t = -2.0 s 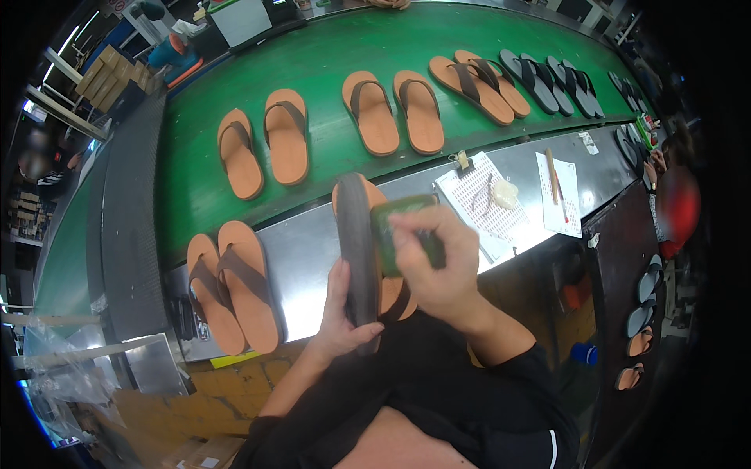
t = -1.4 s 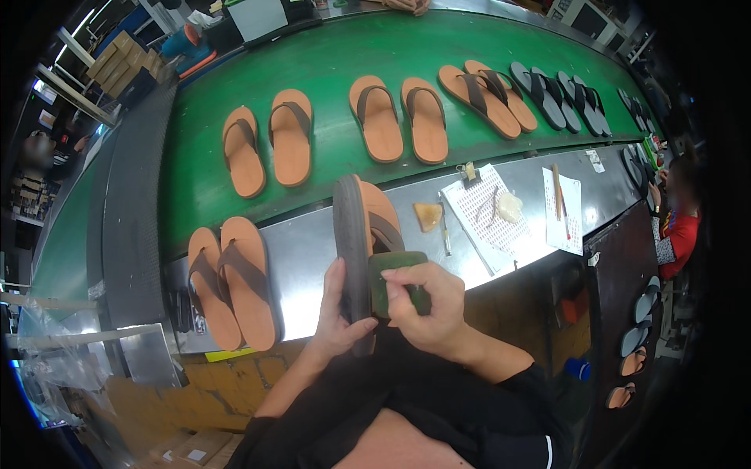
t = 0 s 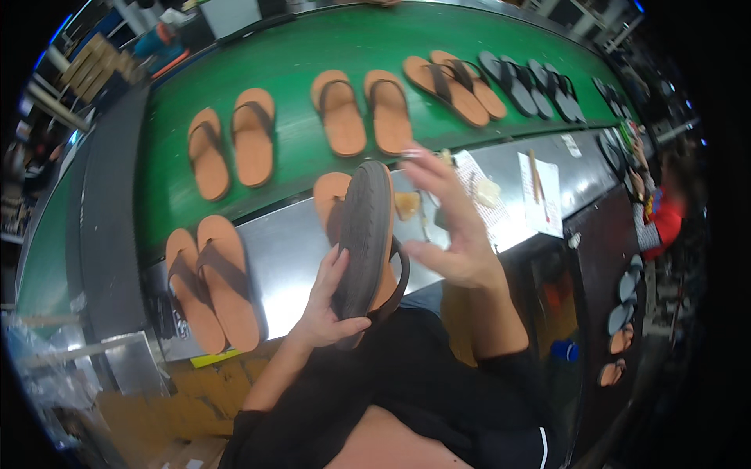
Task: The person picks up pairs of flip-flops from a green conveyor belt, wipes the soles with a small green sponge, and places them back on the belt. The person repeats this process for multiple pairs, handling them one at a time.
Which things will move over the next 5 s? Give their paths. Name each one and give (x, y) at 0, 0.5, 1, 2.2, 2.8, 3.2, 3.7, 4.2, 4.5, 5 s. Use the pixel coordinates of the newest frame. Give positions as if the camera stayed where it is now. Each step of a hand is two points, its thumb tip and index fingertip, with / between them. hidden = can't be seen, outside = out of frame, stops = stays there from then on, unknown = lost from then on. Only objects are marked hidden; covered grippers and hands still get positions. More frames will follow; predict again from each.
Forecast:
tan flip-flop with brown straps: (367, 252) (380, 256) (354, 248) (313, 240) (273, 224) (280, 204) (290, 236) (301, 229) (309, 218) (306, 212)
tan flip-flop with brown straps: (333, 211) (333, 211) (333, 211) (373, 225) (385, 199) (363, 184) (368, 210) (379, 208) (387, 195) (390, 192)
left hand: (367, 323)/(339, 249) (375, 326)/(358, 251) (357, 306)/(337, 243) (313, 268)/(338, 239) (281, 268)/(260, 238) (292, 255)/(253, 223) (262, 234)/(284, 209) (259, 230)/(280, 204) (287, 245)/(267, 205) (306, 263)/(298, 229)
right hand: (412, 245)/(405, 183) (416, 228)/(395, 185) (417, 200)/(412, 177) (385, 246)/(365, 225) (413, 236)/(423, 190) (406, 226)/(425, 181) (408, 190)/(377, 183) (412, 198)/(389, 182) (419, 221)/(396, 199) (403, 229)/(392, 209)

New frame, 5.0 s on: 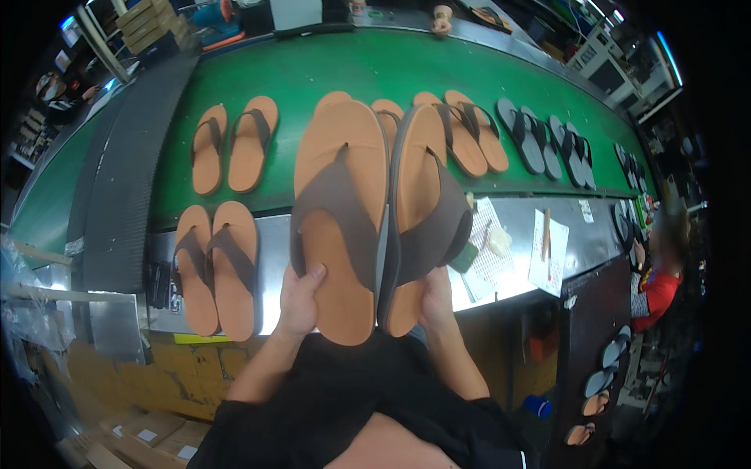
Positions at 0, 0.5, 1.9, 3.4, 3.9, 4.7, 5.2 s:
tan flip-flop with brown straps: (340, 223) (247, 279) (122, 124) (122, 124) (122, 124) hidden hidden
tan flip-flop with brown straps: (419, 223) (310, 250) (125, 88) hidden hidden hidden hidden
tan flip-flop with brown straps: (209, 149) (209, 149) (223, 147) (302, 245) stops
tan flip-flop with brown straps: (251, 143) (251, 143) (259, 167) (350, 235) (348, 218) (368, 216) (374, 222)
left hand: (322, 270)/(321, 237) (255, 263)/(292, 244) (224, 160)/(223, 162) (346, 272)/(306, 214) (369, 293)/(303, 232) (369, 294)/(318, 228) (338, 243)/(335, 205)
right hand: (419, 260)/(411, 238) (361, 267)/(349, 247) (364, 272)/(369, 249) (437, 272)/(447, 239) (393, 258)/(393, 247) (399, 253)/(391, 232) (398, 269)/(416, 233)

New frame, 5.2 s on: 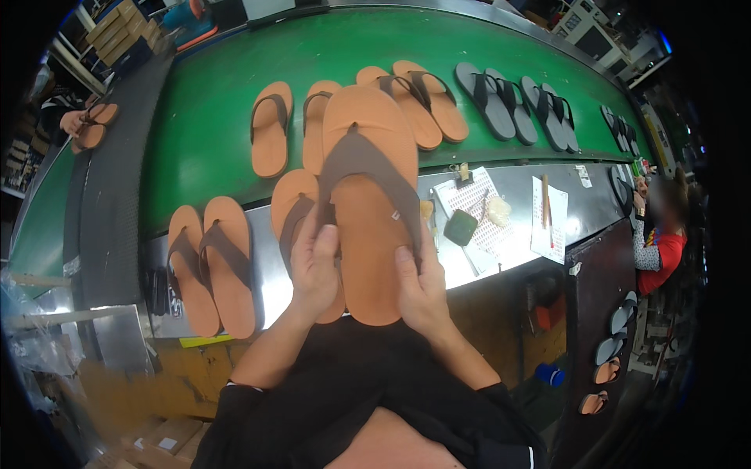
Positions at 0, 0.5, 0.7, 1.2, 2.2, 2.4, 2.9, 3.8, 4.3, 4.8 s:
tan flip-flop with brown straps: (293, 229) (293, 229) (303, 246) (328, 235) (341, 257) (339, 241) (347, 239) (347, 232) (337, 210) (301, 195)
tan flip-flop with brown straps: (370, 202) (383, 214) (384, 228) (386, 232) (386, 232) (390, 230) (388, 234) (393, 229) (430, 206) (412, 184)
left hand: (334, 228)/(327, 188) (325, 244)/(304, 208) (299, 254)/(275, 233) (310, 254)/(288, 217) (327, 257)/(340, 248) (321, 251)/(339, 244) (338, 263)/(359, 249) (343, 280)/(357, 261) (322, 269)/(308, 227) (295, 248)/(256, 209)
right hand: (400, 249)/(415, 210) (403, 249)/(406, 221) (406, 252)/(425, 223) (383, 245)/(389, 201) (401, 252)/(429, 215) (414, 243)/(414, 238) (394, 255)/(373, 250) (391, 272)/(379, 258) (418, 260)/(422, 236) (427, 239)/(456, 204)

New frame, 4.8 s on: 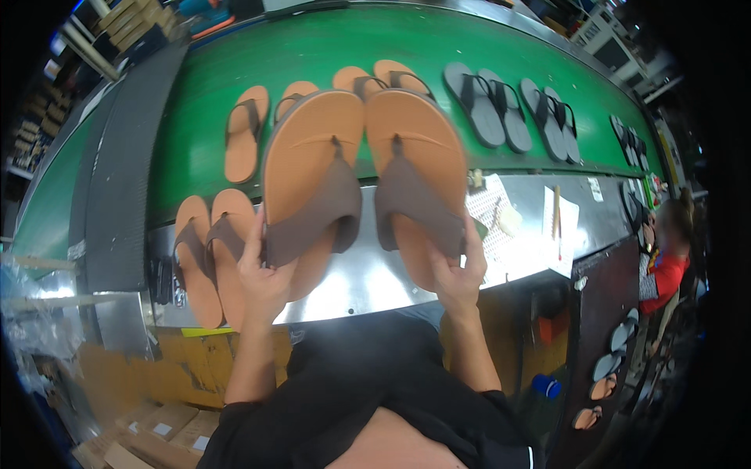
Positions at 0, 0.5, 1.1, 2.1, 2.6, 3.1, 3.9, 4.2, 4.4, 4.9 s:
tan flip-flop with brown straps: (307, 193) (316, 198) (320, 207) (332, 231) (340, 229) (450, 92) (499, 34) stops
tan flip-flop with brown straps: (420, 188) (408, 194) (400, 197) (390, 224) (396, 211) (488, 94) (523, 48) stops
tan flip-flop with brown straps: (245, 132) (245, 132) (245, 132) (245, 132) (245, 132) (245, 132) (219, 88) (293, 169) (351, 241) (329, 242)
tan flip-flop with brown straps: (295, 101) (295, 101) (295, 101) (295, 101) (295, 101) (295, 101) (257, 106) (323, 187) (400, 233) (383, 235)
left hand: (298, 246)/(262, 205) (294, 259)/(280, 218) (302, 262)/(289, 218) (315, 264)/(303, 236) (305, 260)/(306, 246) (299, 245)/(297, 235) (216, 97)/(211, 96) (269, 173)/(261, 171) (303, 232)/(293, 216) (324, 254)/(301, 234)
right hand: (432, 245)/(462, 210) (432, 255)/(445, 221) (432, 256)/(444, 222) (419, 252)/(431, 232) (369, 232)/(379, 226) (567, 27)/(571, 35) (362, 247)/(364, 235) (350, 243)/(375, 205) (371, 241)/(394, 214) (395, 242)/(411, 220)

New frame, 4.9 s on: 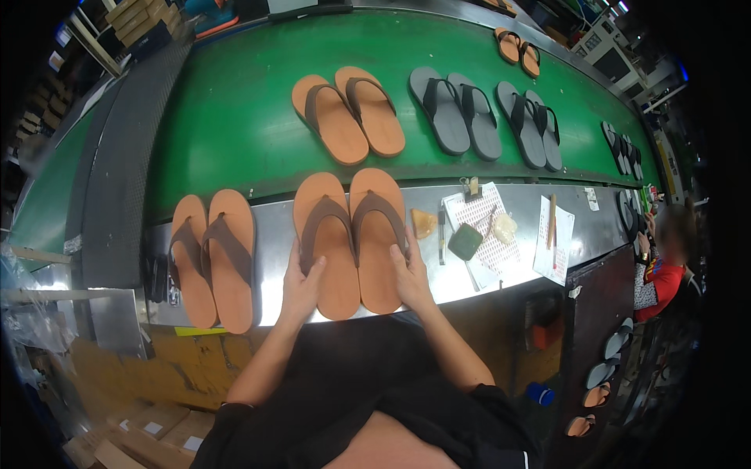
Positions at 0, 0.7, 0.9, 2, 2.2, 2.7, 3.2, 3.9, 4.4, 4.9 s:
tan flip-flop with brown straps: (326, 246) (321, 245) (317, 251) (317, 251) (318, 251) (353, 241) (349, 241) (331, 243) (334, 245) (323, 222)
tan flip-flop with brown straps: (380, 240) (384, 242) (376, 246) (399, 239) (395, 239) (400, 242) (400, 242) (384, 242) (387, 241) (393, 218)
left hand: (321, 258)/(299, 237) (312, 265)/(287, 238) (325, 272)/(299, 236) (317, 263)/(298, 230) (306, 257)/(291, 234) (333, 272)/(316, 228) (305, 256)/(307, 222) (321, 262)/(307, 239) (321, 253)/(309, 228) (307, 253)/(286, 207)
right hand: (392, 248)/(409, 226) (410, 260)/(417, 233) (421, 256)/(400, 235) (424, 253)/(426, 233) (408, 254)/(421, 229) (390, 267)/(408, 217) (378, 271)/(398, 217) (396, 257)/(411, 232) (409, 244)/(412, 225) (419, 239)/(427, 208)

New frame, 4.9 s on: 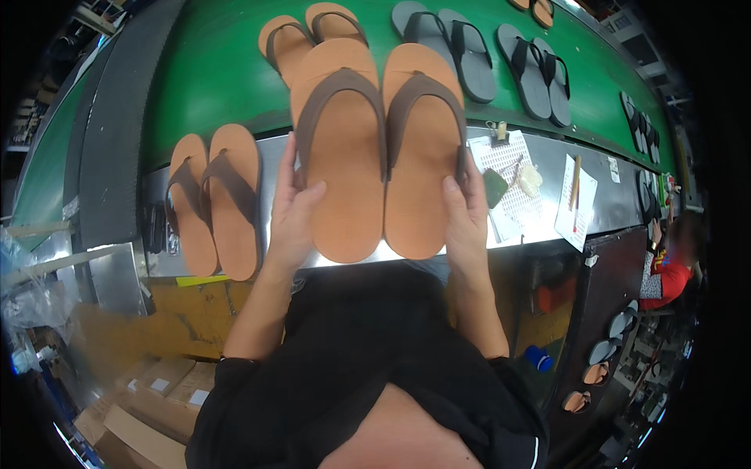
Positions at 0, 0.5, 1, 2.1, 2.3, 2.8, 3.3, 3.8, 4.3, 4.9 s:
tan flip-flop with brown straps: (340, 152) (339, 148) (361, 183) (378, 182) (376, 183) (369, 186) (366, 178) (331, 153) (327, 148) (335, 154)
tan flip-flop with brown straps: (420, 152) (435, 155) (401, 186) (435, 186) (438, 187) (420, 189) (436, 188) (451, 162) (423, 152) (427, 152)
left hand: (321, 186)/(297, 136) (332, 198)/(307, 156) (348, 205)/(374, 197) (367, 209)/(379, 197) unknown
right hand: (449, 178)/(457, 146) (434, 192)/(443, 167) (408, 198)/(386, 191) (418, 216)/(394, 201) (414, 221)/(394, 203) (406, 221)/(393, 201) (426, 218)/(398, 207) (451, 200)/(459, 172) (434, 204)/(470, 155) (446, 208)/(469, 161)

